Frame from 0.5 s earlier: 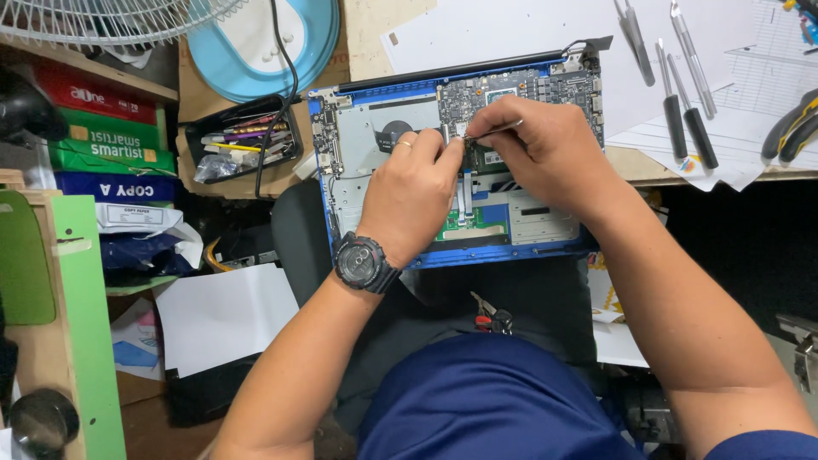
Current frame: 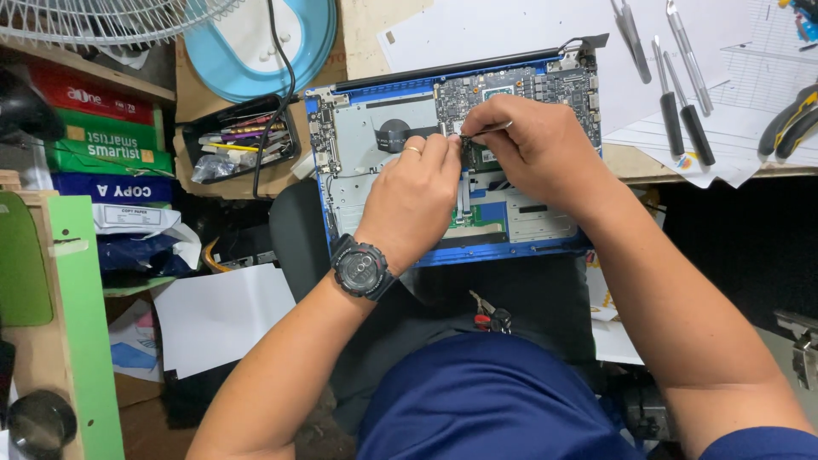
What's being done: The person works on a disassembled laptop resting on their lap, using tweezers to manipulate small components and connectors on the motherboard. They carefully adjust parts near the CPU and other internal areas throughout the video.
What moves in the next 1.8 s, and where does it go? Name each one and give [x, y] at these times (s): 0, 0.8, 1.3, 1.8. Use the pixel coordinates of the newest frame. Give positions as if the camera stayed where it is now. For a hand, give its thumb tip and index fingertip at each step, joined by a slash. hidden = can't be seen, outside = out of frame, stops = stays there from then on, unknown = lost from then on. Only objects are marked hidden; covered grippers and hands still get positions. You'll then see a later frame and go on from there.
thin metal tweezers: [488, 130] [501, 114] [508, 114] [621, 207]
left hand: [446, 173]/[452, 140] [444, 174]/[453, 136] [446, 175]/[454, 133] [394, 131]/[384, 115]
right hand: [483, 136]/[474, 125] [485, 126]/[487, 116] [487, 128]/[490, 118] [579, 221]/[559, 232]

